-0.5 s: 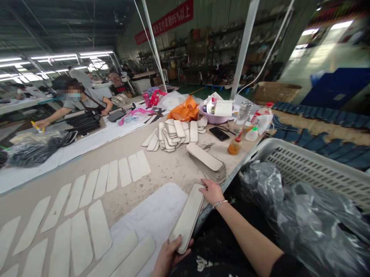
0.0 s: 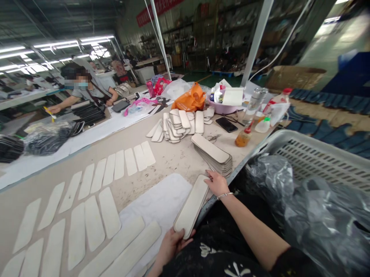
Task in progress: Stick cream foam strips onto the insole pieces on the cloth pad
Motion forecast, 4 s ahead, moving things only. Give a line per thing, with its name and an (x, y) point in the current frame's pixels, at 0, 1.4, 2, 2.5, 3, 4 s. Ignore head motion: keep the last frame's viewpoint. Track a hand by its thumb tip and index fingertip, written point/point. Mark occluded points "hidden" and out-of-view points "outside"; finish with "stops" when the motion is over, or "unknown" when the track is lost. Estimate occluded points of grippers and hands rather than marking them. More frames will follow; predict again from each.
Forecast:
beige insole piece: (193, 206) (192, 207) (192, 206) (194, 206) (191, 208) (207, 207)
cream foam strip: (191, 205) (191, 206) (191, 205) (194, 201) (190, 207) (205, 206)
left hand: (187, 229)/(185, 218) (186, 226)/(183, 217) (187, 226)/(184, 219) (186, 224)/(185, 217) (186, 226)/(181, 219) (196, 228)/(190, 215)
right hand: (206, 179)/(205, 171) (205, 179)/(206, 171) (206, 179)/(207, 170) (184, 225)/(180, 200) (199, 186)/(198, 174) (229, 173)/(226, 177)

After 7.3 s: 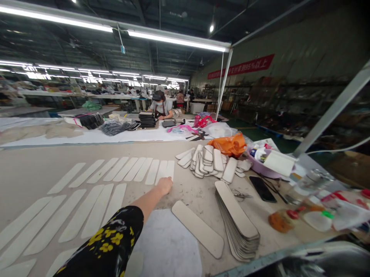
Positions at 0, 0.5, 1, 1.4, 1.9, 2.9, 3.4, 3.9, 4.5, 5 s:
beige insole piece: (198, 228) (198, 228) (188, 233) (196, 242) (193, 241) stops
cream foam strip: (170, 169) (172, 170) (175, 193) (172, 233) (177, 240) (190, 238) stops

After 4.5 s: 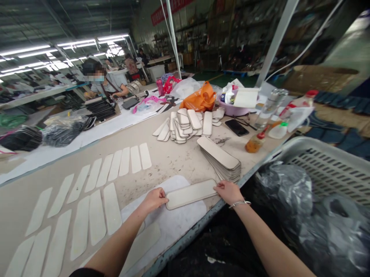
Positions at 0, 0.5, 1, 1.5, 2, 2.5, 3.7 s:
left hand: (167, 201)/(164, 199) (167, 200)/(164, 198) (166, 200)/(164, 198) (166, 200)/(164, 197) (166, 199)/(164, 197) (180, 200)/(180, 190) (181, 217)/(175, 198)
right hand: (216, 188)/(218, 189) (217, 187)/(218, 189) (217, 187)/(218, 189) (215, 187)/(215, 184) (189, 206)/(191, 188) (202, 199)/(204, 183) (179, 217)/(181, 193)

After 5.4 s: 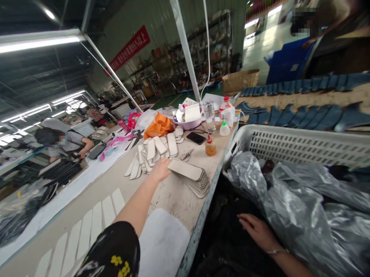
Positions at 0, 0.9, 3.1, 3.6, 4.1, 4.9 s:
beige insole piece: hidden (183, 169) (162, 238) stops
cream foam strip: (119, 201) (119, 201) (119, 201) (116, 203) (118, 206) (152, 253)
right hand: (242, 221)/(237, 218) (239, 220)/(236, 218) (233, 226)/(232, 221) unknown

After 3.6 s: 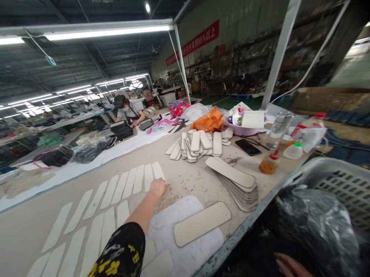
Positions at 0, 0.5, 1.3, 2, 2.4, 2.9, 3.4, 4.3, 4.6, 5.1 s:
cream foam strip: (158, 172) (168, 175) (194, 231) (201, 222) (202, 222) (203, 221) (204, 223) (201, 223) (203, 223) (205, 223)
left hand: (168, 185)/(164, 184) (163, 175)/(164, 178) (165, 234)/(165, 232) (176, 227)/(174, 235) (177, 230)/(176, 233) (181, 247)/(183, 243) (181, 245)/(182, 249) (182, 243)/(184, 244) (180, 247)/(182, 245) (183, 247)/(186, 251)

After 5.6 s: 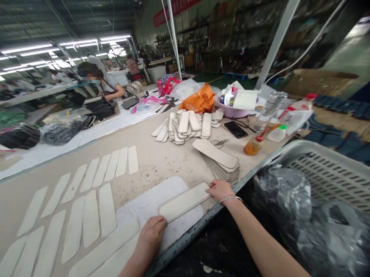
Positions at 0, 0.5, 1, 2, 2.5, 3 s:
left hand: (164, 223)/(168, 223) (165, 223)/(168, 223) (164, 224)/(168, 225) (163, 226)/(167, 225) (191, 235)/(187, 215) (191, 232)/(181, 206)
right hand: (208, 190)/(210, 189) (209, 191)/(210, 189) (209, 190)/(210, 188) (203, 203)/(204, 186) (204, 205)/(204, 187) (201, 203)/(203, 186)

